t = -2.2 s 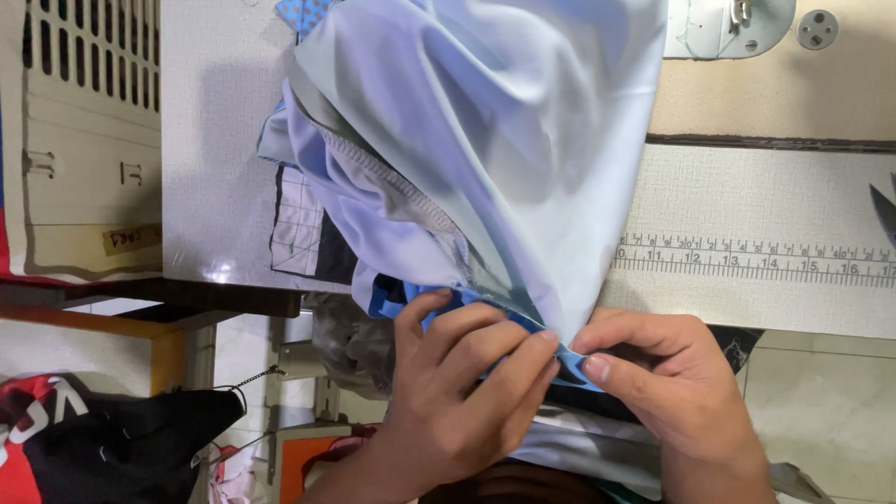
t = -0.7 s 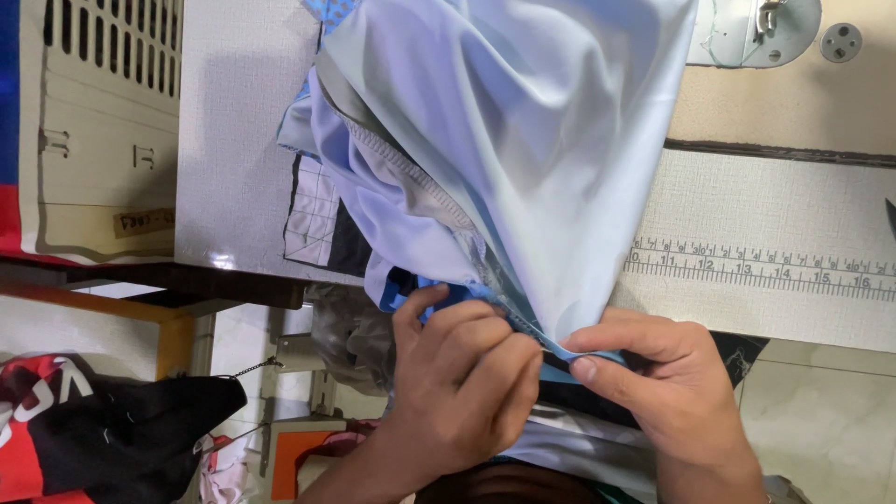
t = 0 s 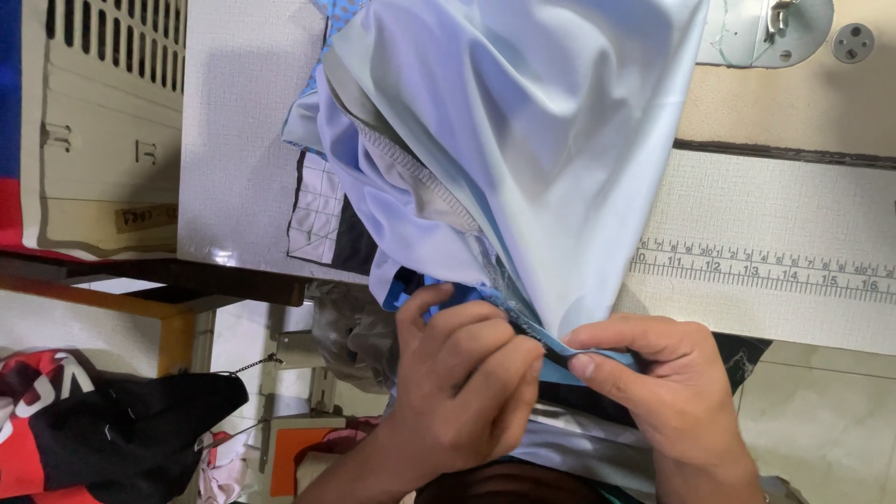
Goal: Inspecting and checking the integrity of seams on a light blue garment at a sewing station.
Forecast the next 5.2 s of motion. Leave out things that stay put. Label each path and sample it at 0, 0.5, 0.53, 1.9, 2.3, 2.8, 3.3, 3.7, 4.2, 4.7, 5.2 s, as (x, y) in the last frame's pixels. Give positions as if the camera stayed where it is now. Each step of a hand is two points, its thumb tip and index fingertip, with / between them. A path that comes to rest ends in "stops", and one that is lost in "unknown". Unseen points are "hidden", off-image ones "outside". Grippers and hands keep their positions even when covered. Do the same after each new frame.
left hand: (525, 352)/(533, 354) (537, 349)/(534, 343) (529, 345)/(527, 339) (503, 347)/(503, 340) (516, 342)/(528, 348) (510, 338)/(520, 337) (518, 331)/(516, 333) (494, 325)/(495, 297) (492, 339)/(504, 329) (523, 350)/(515, 334) (513, 361)/(503, 338)
right hand: (573, 364)/(569, 343) (572, 360)/(559, 338) (574, 359)/(559, 338) (572, 359)/(554, 341) (572, 361)/(555, 342) (572, 361)/(554, 342) (571, 360)/(554, 342) (573, 359)/(556, 342) (536, 355)/(532, 345) (552, 356)/(530, 341) (555, 357)/(536, 341)

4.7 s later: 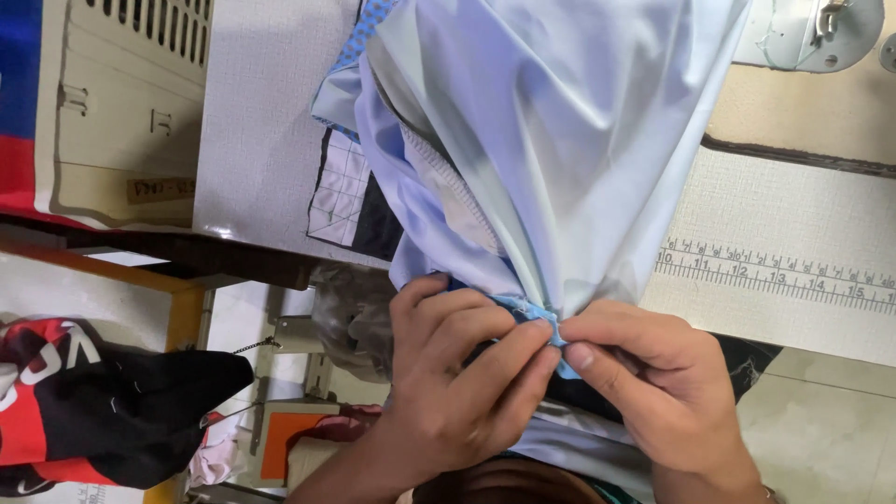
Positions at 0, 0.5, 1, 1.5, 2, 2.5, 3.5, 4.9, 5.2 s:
left hand: (550, 344)/(543, 327) (541, 355)/(531, 331) (541, 351)/(528, 336) (542, 342)/(537, 329) (530, 341)/(534, 326) (481, 345)/(477, 345) (526, 336)/(527, 331) (492, 324)/(514, 312) (241, 256)/(284, 269)
right hand: (574, 353)/(551, 337) (576, 354)/(556, 337) (571, 355)/(552, 339) (569, 355)/(550, 337) (567, 356)/(549, 341) (556, 362)/(546, 334) (557, 347)/(546, 335) (558, 351)/(550, 340) (621, 335)/(613, 321)

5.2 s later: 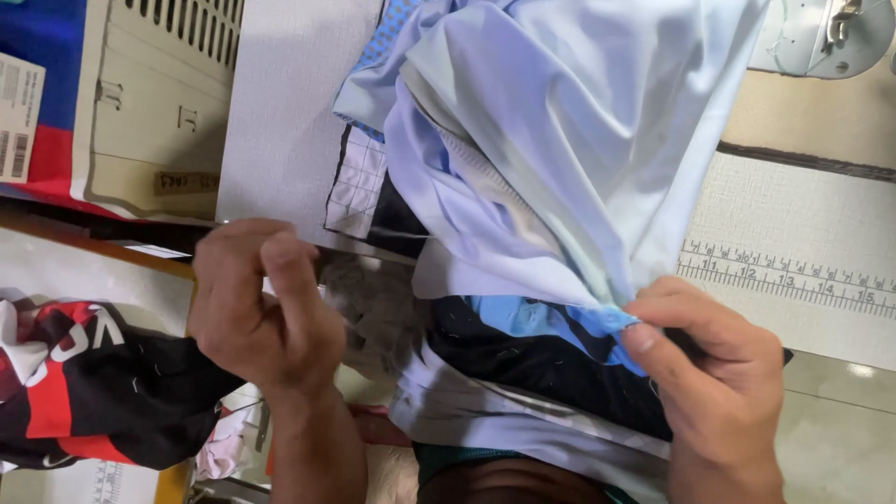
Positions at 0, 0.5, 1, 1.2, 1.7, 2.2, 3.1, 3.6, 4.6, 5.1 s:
left hand: (270, 241)/(307, 257) (445, 280)/(467, 274) (501, 291)/(505, 286) (538, 288)/(525, 274) (500, 279)/(507, 283) (510, 284)/(514, 285) (505, 289)/(530, 284) (537, 282)/(534, 285) (486, 274)/(483, 270) (507, 264)/(499, 274)
right hand: (631, 333)/(623, 319) (707, 296)/(694, 271) (608, 299)/(610, 301) stops

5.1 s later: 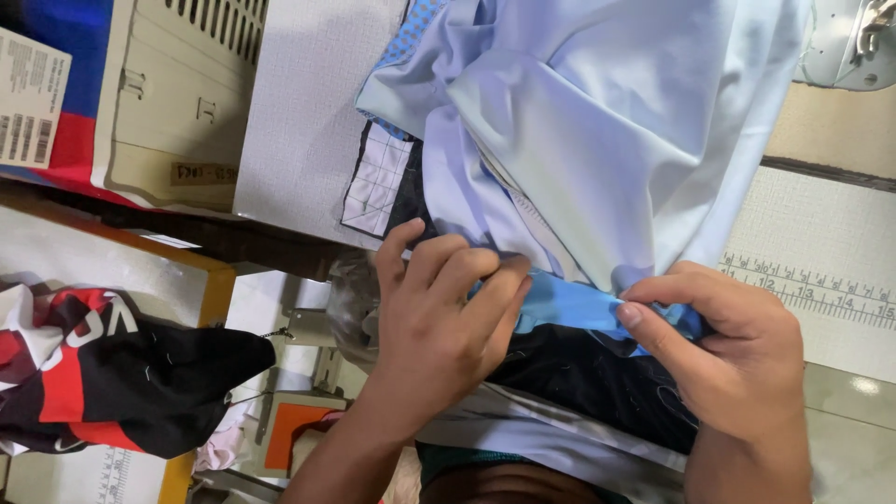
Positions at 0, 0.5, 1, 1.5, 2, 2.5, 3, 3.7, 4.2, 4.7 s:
light blue garment: (588, 143) (588, 140) (584, 134) (591, 133) (590, 134) (589, 136) (596, 135) (603, 126) (601, 124) (596, 131)
left hand: (525, 266)/(518, 275) (427, 258)/(425, 280) (451, 291)/(479, 291) (460, 260)/(465, 255) (515, 294)/(517, 282) (499, 290)/(499, 286) (411, 269)/(429, 238) (534, 326)/(537, 303) (518, 308)/(522, 300) (538, 318)/(541, 317)
right hand: (624, 306)/(627, 310) (629, 308)/(630, 308) (533, 308)/(527, 301) (589, 290)/(574, 292) (581, 302)/(565, 299) (570, 303)/(556, 306) (620, 335)/(619, 331) (670, 312)/(663, 337) (654, 339)/(662, 356) (651, 364)/(687, 362)

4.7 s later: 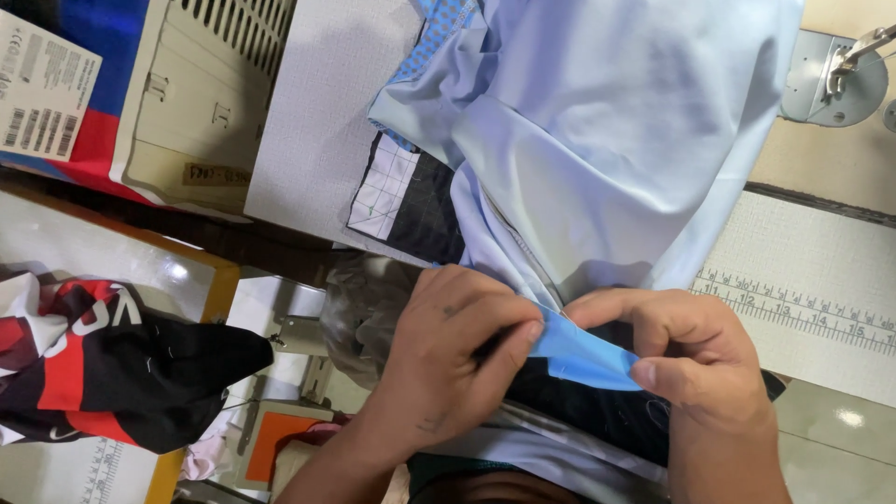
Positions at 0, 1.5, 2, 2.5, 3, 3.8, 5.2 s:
left hand: (533, 322)/(535, 320) (511, 322)/(493, 312) (502, 306)/(492, 275) (504, 318)/(503, 327) (532, 335)/(535, 336) (499, 312)/(498, 308) (485, 310)/(483, 312)
right hand: (637, 370)/(671, 370) (645, 366)/(676, 373) (650, 348)/(671, 359) (549, 340)/(547, 334) (558, 344)/(539, 333) (561, 344)/(540, 330) (600, 347)/(587, 353)

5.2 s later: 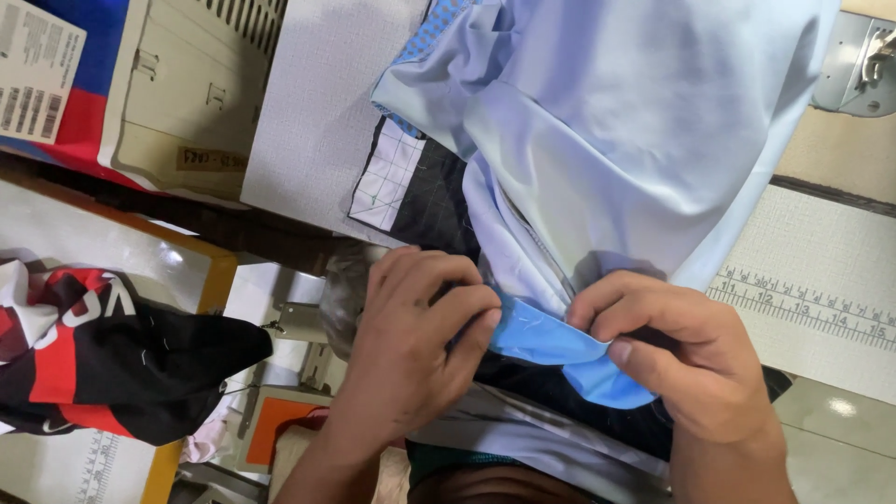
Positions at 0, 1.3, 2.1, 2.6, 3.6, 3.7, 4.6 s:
left hand: (493, 307)/(491, 309) (491, 307)/(492, 310) (472, 294)/(479, 253) (517, 338)/(515, 342) (528, 342)/(527, 316) (538, 339)/(539, 330) (530, 341)/(525, 327)
right hand: (613, 348)/(598, 353) (635, 346)/(620, 356) (643, 347)/(626, 356) (570, 419)/(546, 301) (588, 355)/(555, 331) (592, 356)/(560, 327) (593, 354)/(562, 321)

